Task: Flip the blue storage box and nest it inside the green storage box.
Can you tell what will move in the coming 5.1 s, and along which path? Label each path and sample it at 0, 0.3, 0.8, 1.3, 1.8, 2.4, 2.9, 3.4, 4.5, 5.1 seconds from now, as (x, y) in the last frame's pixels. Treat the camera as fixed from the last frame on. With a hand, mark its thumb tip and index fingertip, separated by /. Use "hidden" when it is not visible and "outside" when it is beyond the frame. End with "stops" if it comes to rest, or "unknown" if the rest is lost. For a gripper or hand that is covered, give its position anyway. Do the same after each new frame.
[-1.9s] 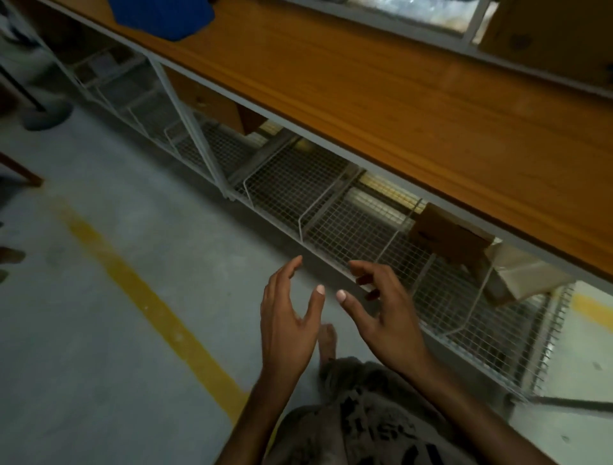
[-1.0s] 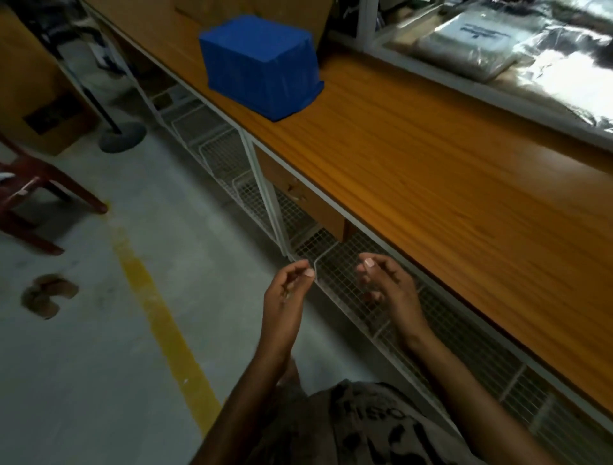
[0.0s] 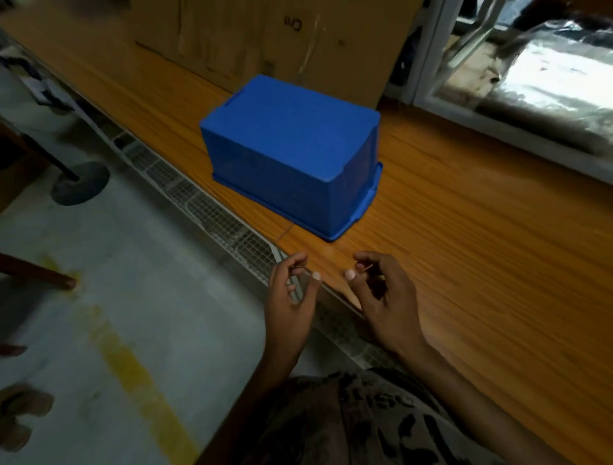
blue plastic storage box: (293, 153) (293, 153) (293, 153) (287, 166) (291, 157) (363, 133) (392, 128) (378, 191) (401, 182) (408, 232)
left hand: (315, 274)/(306, 255) (261, 194)/(246, 176) (258, 159)/(237, 148) (260, 163)/(234, 153) (231, 161)/(221, 136) (235, 117)/(267, 122) (279, 131)/(307, 126) (283, 144)/(302, 155) (331, 157)/(333, 120) (291, 253)/(302, 201)
right hand: (350, 272)/(355, 257) (320, 226)/(342, 205) (326, 125)/(349, 113) (316, 122)/(339, 133) (324, 102)/(340, 97) (478, 53)/(425, 127) (494, 103)/(474, 131) (484, 182)/(485, 154) (479, 228)/(489, 185) (462, 364)/(517, 314)

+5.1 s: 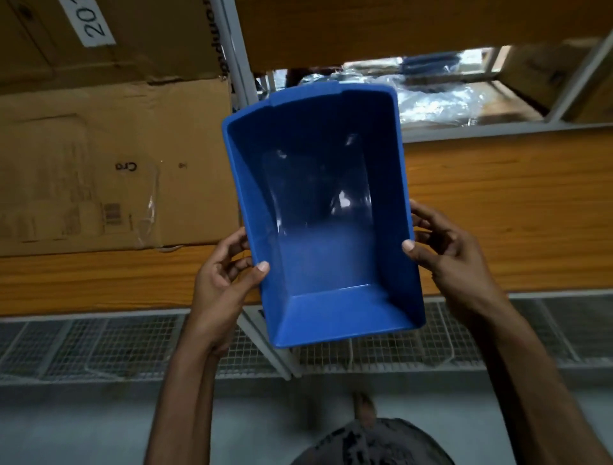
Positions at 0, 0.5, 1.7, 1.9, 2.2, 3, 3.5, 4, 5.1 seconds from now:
blue plastic storage box: (326, 216) (491, 394) outside outside outside outside outside outside outside
left hand: (268, 271)/(252, 232) (391, 388)/(399, 345) outside outside outside outside outside outside outside
right hand: (406, 254)/(406, 207) outside outside outside outside unknown

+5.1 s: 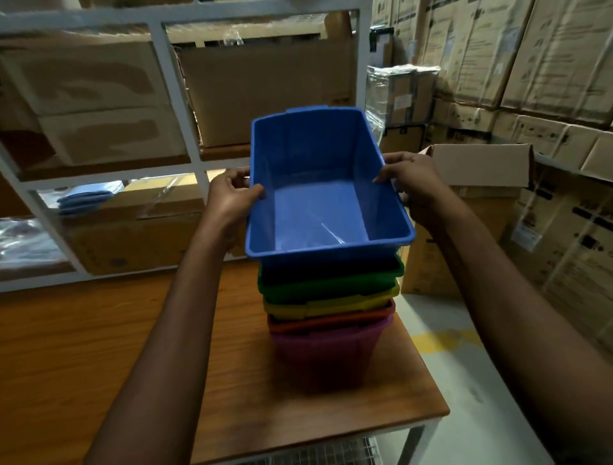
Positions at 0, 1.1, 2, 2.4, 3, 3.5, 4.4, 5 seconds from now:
blue plastic storage box: (324, 192) (328, 219) (341, 129) (355, 114) (352, 163) (340, 132) (315, 114) (319, 156)
left hand: (264, 188)/(256, 170) (271, 200)/(266, 194) (291, 145)/(264, 140) (279, 143)/(260, 131) (275, 161)/(259, 143) (246, 102)/(206, 82) (243, 116)/(233, 98) (250, 144)/(245, 120)
right hand: (378, 183)/(372, 164) (374, 202)/(370, 194) (388, 164)/(398, 155) (397, 147)/(465, 112) (351, 96)/(350, 48) (374, 63)/(369, 21) (389, 98)/(384, 57) (385, 147)/(377, 119)

